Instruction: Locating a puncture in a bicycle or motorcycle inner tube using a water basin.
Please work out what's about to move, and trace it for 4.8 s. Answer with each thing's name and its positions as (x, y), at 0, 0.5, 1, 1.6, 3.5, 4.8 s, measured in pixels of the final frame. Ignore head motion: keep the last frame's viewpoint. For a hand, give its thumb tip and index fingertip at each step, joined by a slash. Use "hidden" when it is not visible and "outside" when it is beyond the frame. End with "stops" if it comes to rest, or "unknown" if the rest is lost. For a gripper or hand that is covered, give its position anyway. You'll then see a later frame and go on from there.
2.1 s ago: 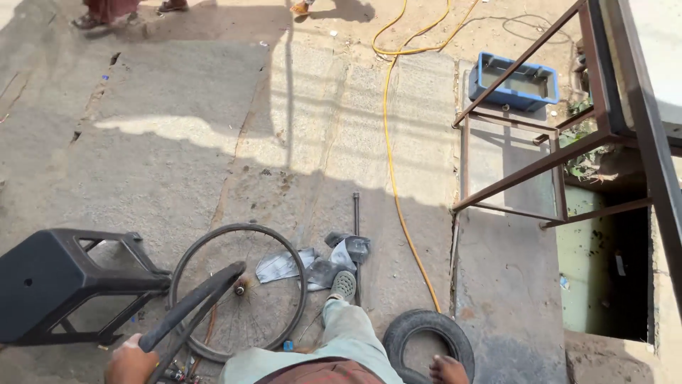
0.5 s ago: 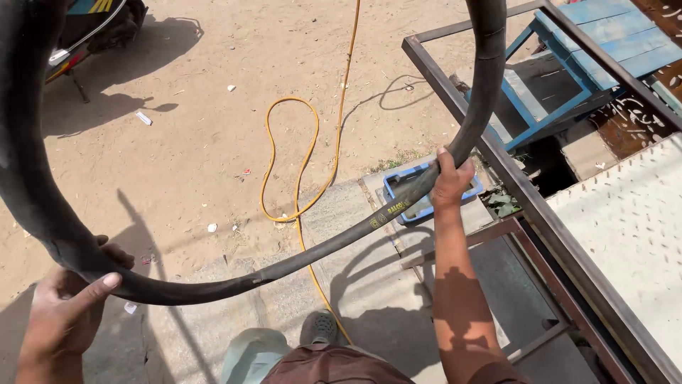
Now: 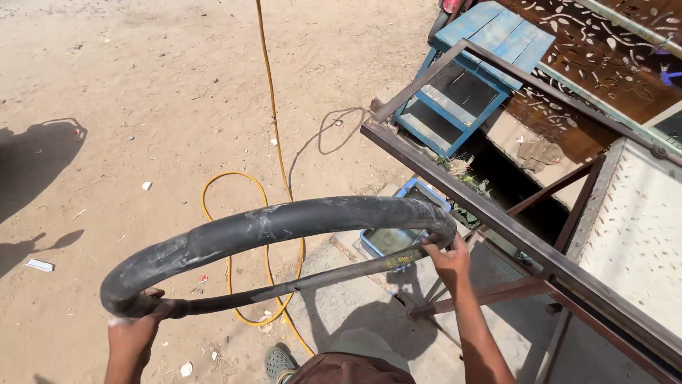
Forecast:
black rubber inner tube: (282, 222) (284, 122) (290, 109) (327, 95) (402, 212) (413, 225)
left hand: (169, 304)/(159, 295) (219, 162)/(212, 155) (282, 73)/(281, 65) (357, 62)/(359, 57) (457, 184)/(458, 180) (438, 200)/(447, 188)
right hand: (424, 244)/(429, 233) (367, 183)/(376, 180) (347, 147)/(358, 140) (389, 135)/(398, 131) (399, 256)/(398, 263) (400, 264)/(396, 276)

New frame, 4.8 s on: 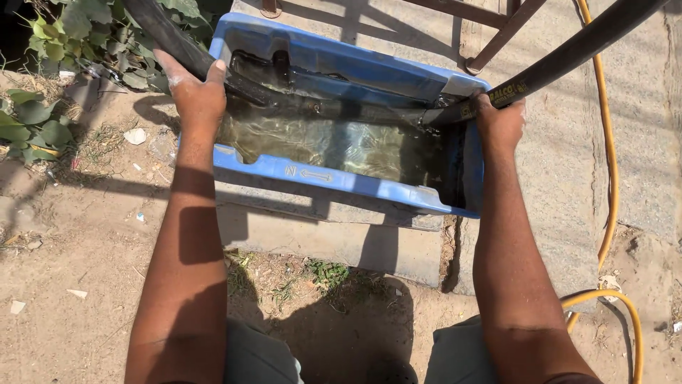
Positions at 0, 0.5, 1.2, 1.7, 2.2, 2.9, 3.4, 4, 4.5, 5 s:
black rubber inner tube: (346, 110) (355, 113) (348, 116) (349, 116) (351, 113) (359, 108) (352, 110) (347, 125) (354, 133) (355, 137)
left hand: (220, 64)/(151, 43) (219, 72)/(168, 40) (230, 87)/(209, 47) (228, 81)/(177, 49) (204, 65)/(125, 49) (186, 74)/(124, 48) (181, 68)/(107, 55) (189, 67)/(112, 53) (197, 81)/(144, 29) (200, 82)/(159, 30)
right hand: (480, 96)/(513, 93) (552, 74)/(579, 76) (552, 69)/(598, 61) (547, 71)/(602, 68) (512, 78)/(566, 70) (573, 74)/(576, 84) (585, 64)/(662, 34) (464, 98)/(501, 87) (515, 77)/(547, 78) (540, 73)/(557, 73)

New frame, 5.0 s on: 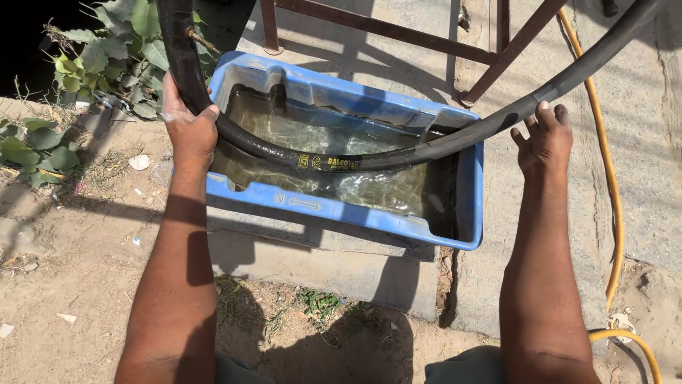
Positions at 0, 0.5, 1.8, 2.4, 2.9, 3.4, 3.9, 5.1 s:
black rubber inner tube: (362, 162) (360, 198) (318, 162) (332, 148) (328, 152) (323, 167) (325, 142) (334, 139)
left hand: (217, 110)/(184, 64) (213, 103)/(154, 64) (43, 125)/(30, 102) (9, 103)/outside (151, 125)/(117, 86) (163, 144)/(141, 99) (59, 111)/(47, 87) (132, 95)/(76, 48)
right hand: (541, 103)/(558, 103) (481, 135)/(498, 110) (519, 121)/(544, 108) (571, 95)/(634, 70) (505, 101)/(534, 86) (473, 122)/(492, 108) (570, 89)/(612, 77) (501, 108)/(533, 121)

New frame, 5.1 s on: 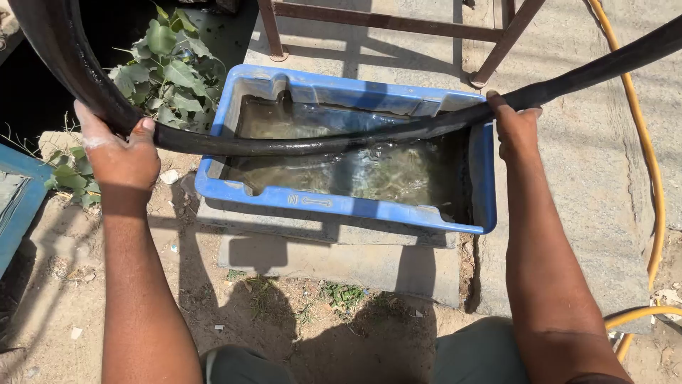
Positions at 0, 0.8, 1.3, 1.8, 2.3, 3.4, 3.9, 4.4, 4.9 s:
black rubber inner tube: (330, 144) (333, 163) (341, 159) (316, 161) (328, 173) (362, 157) (365, 171) (363, 152) (366, 151)
left hand: (143, 127)/(91, 94) (75, 130)/(33, 102) (212, 148)/(150, 142) (89, 122)/(21, 105) (137, 110)/(119, 89) (340, 157)/(340, 146) (336, 177)/(335, 168) (325, 169)/(323, 155) (331, 165)/(331, 157)
right hand: (500, 93)/(537, 101) (562, 76)/(609, 73) (495, 90)/(533, 67) (416, 126)/(458, 115) (409, 140)/(431, 156) (413, 145)/(427, 132) (429, 153)/(420, 129) (405, 152)/(421, 134) (419, 137)/(413, 123)

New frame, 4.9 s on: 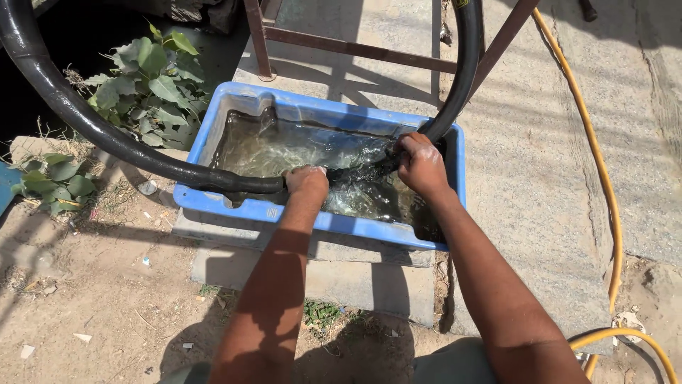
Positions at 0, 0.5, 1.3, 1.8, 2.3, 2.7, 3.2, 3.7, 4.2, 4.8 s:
black rubber inner tube: (352, 174) (355, 191) (352, 185) (355, 185) (354, 185) (356, 184) (356, 183) (362, 191) (361, 191) (366, 195)
left hand: (317, 186)/(317, 179) (331, 204)/(332, 190) (318, 188)/(316, 180) (316, 199)/(312, 186) (317, 198)/(314, 184) (315, 196)/(314, 181) (314, 198)/(313, 182) (334, 200)/(332, 186) (323, 192)/(323, 184) (341, 202)/(339, 185)
right hand: (403, 164)/(397, 150) (406, 178)/(400, 170) (416, 174)/(411, 158) (406, 182)/(409, 164) (404, 179)/(409, 162) (403, 181)/(408, 160) (416, 178)/(415, 162) (399, 191)/(406, 180) (420, 174)/(417, 162) (400, 189)/(398, 174)

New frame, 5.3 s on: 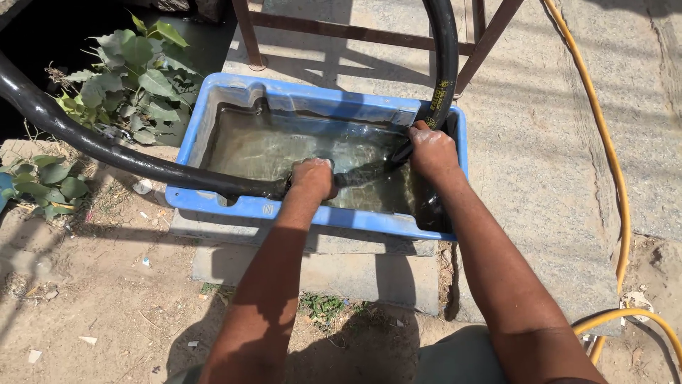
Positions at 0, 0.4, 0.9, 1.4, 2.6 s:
left hand: (327, 189)/(323, 172) (333, 196)/(329, 186) (325, 193)/(321, 178) (331, 203)/(334, 183) (316, 190)/(314, 182)
right hand: (417, 149)/(409, 134) (406, 163)/(397, 148) (427, 146)/(416, 127) (405, 171)/(402, 158) (416, 153)/(410, 128)

